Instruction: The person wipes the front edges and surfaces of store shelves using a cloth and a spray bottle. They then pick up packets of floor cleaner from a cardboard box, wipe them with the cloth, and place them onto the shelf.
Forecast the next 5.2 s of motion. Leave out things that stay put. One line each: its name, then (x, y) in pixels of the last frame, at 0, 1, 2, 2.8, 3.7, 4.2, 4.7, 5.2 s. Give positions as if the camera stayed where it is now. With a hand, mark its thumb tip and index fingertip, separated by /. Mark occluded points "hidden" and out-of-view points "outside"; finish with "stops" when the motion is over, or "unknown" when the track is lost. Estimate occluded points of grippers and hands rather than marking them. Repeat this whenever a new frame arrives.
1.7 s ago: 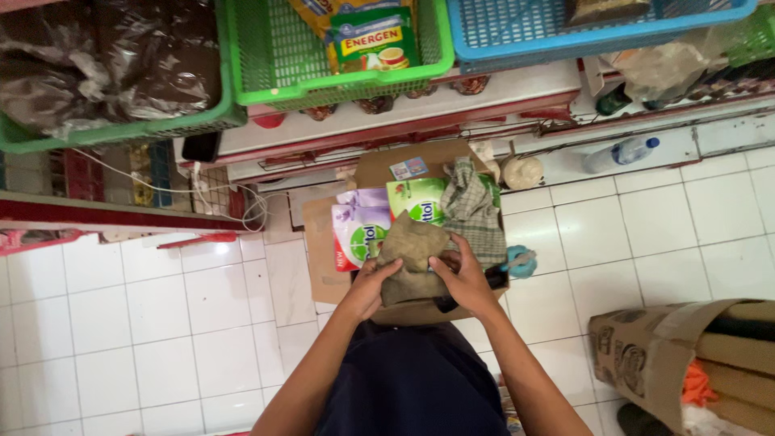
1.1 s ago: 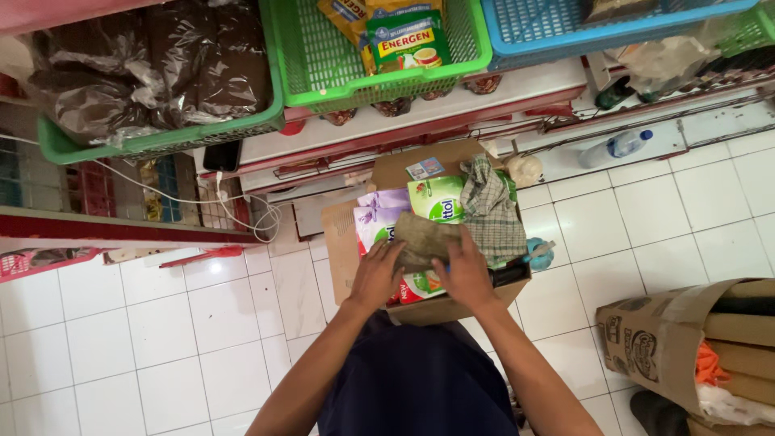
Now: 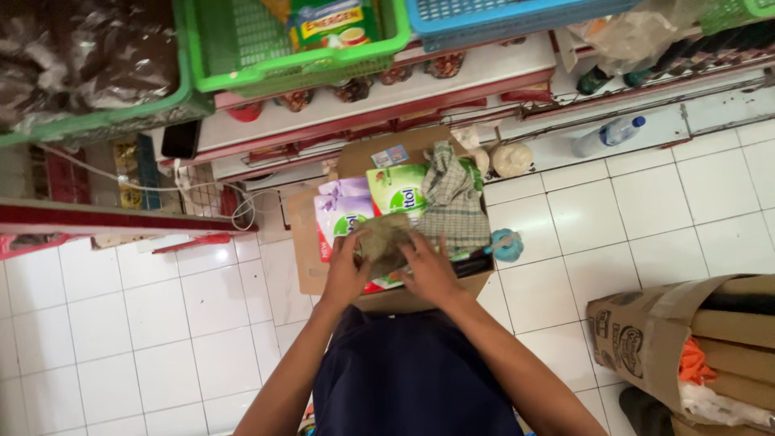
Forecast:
olive-brown cleaning cloth: (384, 242) (433, 242) (346, 215) (286, 246) (348, 270) (357, 257) (349, 255) (386, 291)
blue spray bottle: (504, 246) (493, 238) (341, 275) (235, 304) (301, 230) (310, 243) stops
left hand: (368, 261)/(367, 233) (431, 234)/(422, 225) (363, 297)/(339, 221) (264, 312)/(266, 259) (335, 249)/(315, 181) (310, 266)/(288, 230) (330, 309)/(336, 286) (357, 300)/(360, 240)
right hand: (398, 275)/(403, 246) (489, 243)/(486, 230) (335, 281)/(350, 268) (312, 256)/(310, 255) (357, 276)/(365, 267) (342, 268)/(361, 256) (362, 253)/(369, 247) (405, 270)/(406, 268)

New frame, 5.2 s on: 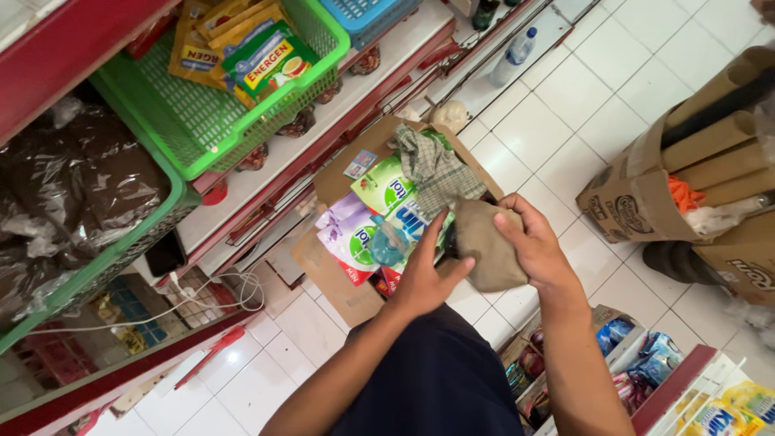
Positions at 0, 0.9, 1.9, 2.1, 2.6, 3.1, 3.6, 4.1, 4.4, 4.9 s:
olive-brown cleaning cloth: (489, 245) (461, 251) (443, 222) (446, 197) (301, 163) outside outside outside hidden outside
blue spray bottle: (387, 243) (387, 243) (412, 238) (405, 254) (209, 270) outside outside hidden hidden hidden
left hand: (470, 263)/(443, 214) (452, 240)/(456, 230) (430, 234)/(402, 208) (412, 235)/(398, 207) (231, 248)/(234, 186) unknown
right hand: (498, 217)/(495, 217) (472, 213)/(487, 190) (444, 225)/(442, 209) (449, 202)/(447, 189) (300, 206)/(293, 160) outside outside outside unknown

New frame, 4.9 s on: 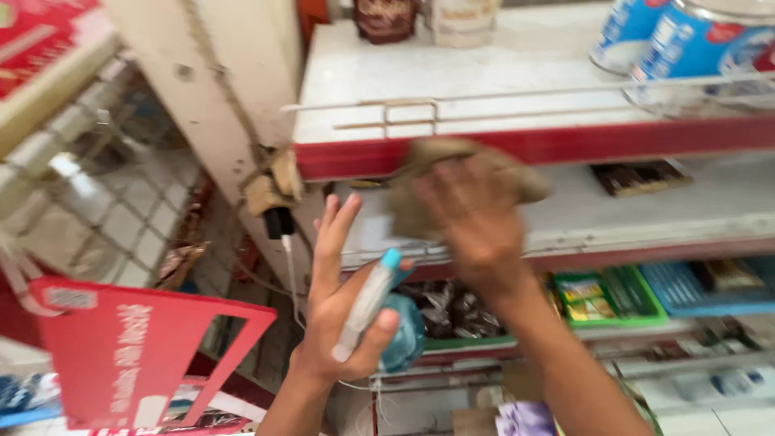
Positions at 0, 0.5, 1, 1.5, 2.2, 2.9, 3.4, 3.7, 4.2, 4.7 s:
olive-brown cleaning cloth: (460, 184) (398, 177) (620, 164) outside outside outside outside outside (524, 221) (355, 243)
blue spray bottle: (387, 317) (360, 317) (416, 310) (565, 330) outside outside outside (693, 378) outside outside
left hand: (392, 310)/(399, 260) (341, 301)/(369, 259) (433, 288)/(439, 250) (594, 305)/(592, 269) outside outside outside (721, 356)/(704, 307) (486, 415)/(478, 349) outside/(338, 367)
right hand: (452, 211)/(429, 179) (363, 234)/(368, 172) (586, 196)/(634, 136) (760, 195)/outside outside outside outside (750, 250)/outside (485, 277)/(486, 214) (317, 317)/(290, 247)

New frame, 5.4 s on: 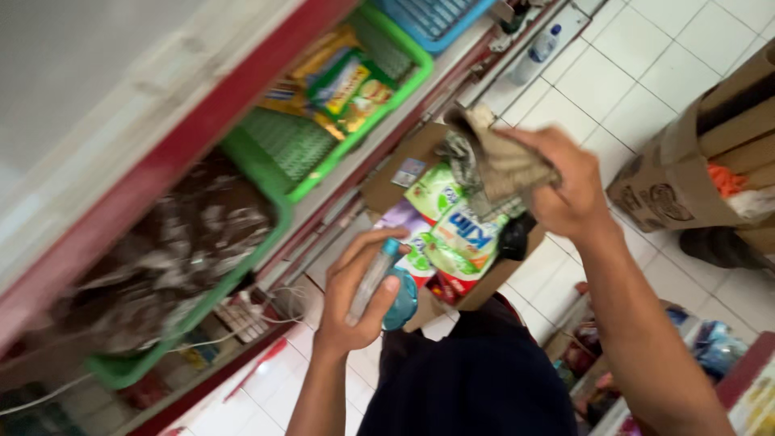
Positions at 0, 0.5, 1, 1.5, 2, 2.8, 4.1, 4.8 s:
olive-brown cleaning cloth: (499, 160) (464, 237) (408, 272) (412, 393) outside outside hidden hidden
blue spray bottle: (387, 291) (450, 315) (468, 363) outside outside outside outside outside
left hand: (393, 278)/(400, 248) (454, 272)/(449, 273) (441, 316)/(436, 319) outside outside outside outside outside
right hand: (543, 177)/(507, 132) (470, 204)/(459, 216) (398, 251)/(394, 263) (407, 388)/(396, 392) outside outside unknown

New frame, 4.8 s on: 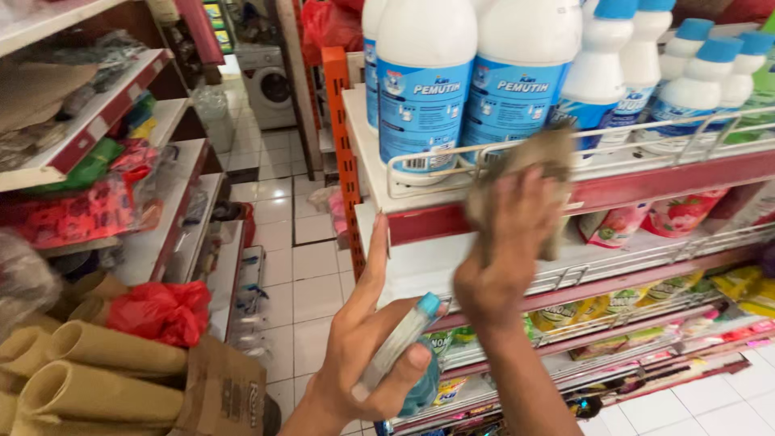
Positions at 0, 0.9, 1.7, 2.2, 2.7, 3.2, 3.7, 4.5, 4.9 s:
olive-brown cleaning cloth: (523, 191) (699, 131) (628, 156) (656, 126) (749, 93) (771, 78) outside (767, 120) (674, 181)
blue spray bottle: (409, 363) (565, 293) (603, 257) (649, 224) (729, 191) (766, 162) outside (749, 205) (704, 248)
left hand: (418, 345)/(430, 293) (594, 273)/(565, 248) (632, 233)/(601, 216) (680, 203)/(642, 193) (754, 176)/(719, 159) outside/(751, 139) outside/(765, 137) (772, 197)/(732, 180) (722, 242)/(690, 222)
right hand: (492, 229)/(503, 185) (669, 163)/(692, 119) (625, 187)/(614, 163) (654, 154)/(646, 129) (738, 116)/(742, 88) (765, 105)/(769, 68) outside (758, 148)/(766, 111) (683, 196)/(664, 187)

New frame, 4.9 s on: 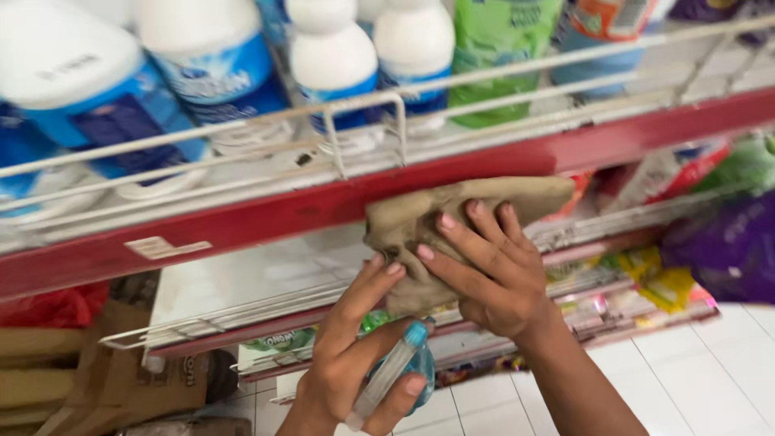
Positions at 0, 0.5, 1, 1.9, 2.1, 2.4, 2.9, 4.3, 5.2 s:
olive-brown cleaning cloth: (454, 233) (572, 291) (586, 302) (508, 218) (523, 216) (538, 220) (582, 197) (498, 220) (337, 248)
blue spray bottle: (397, 373) (460, 347) (477, 329) (439, 303) (449, 307) (463, 307) (488, 299) (415, 318) (294, 326)
left hand: (421, 371)/(418, 318) (491, 307)/(490, 300) (512, 270)/(500, 280) (455, 288)/(451, 268) (464, 294)/(461, 273) (479, 295)/(472, 274) (506, 288)/(493, 272) (428, 301)/(418, 289) (305, 316)/(304, 289)
right hand: (463, 256)/(430, 244) (591, 301)/(593, 277) (601, 314)/(613, 288) (499, 230)/(502, 208) (497, 237)/(518, 213) (538, 226)/(549, 199) (573, 216)/(583, 180) (491, 233)/(488, 204) (335, 268)/(313, 251)

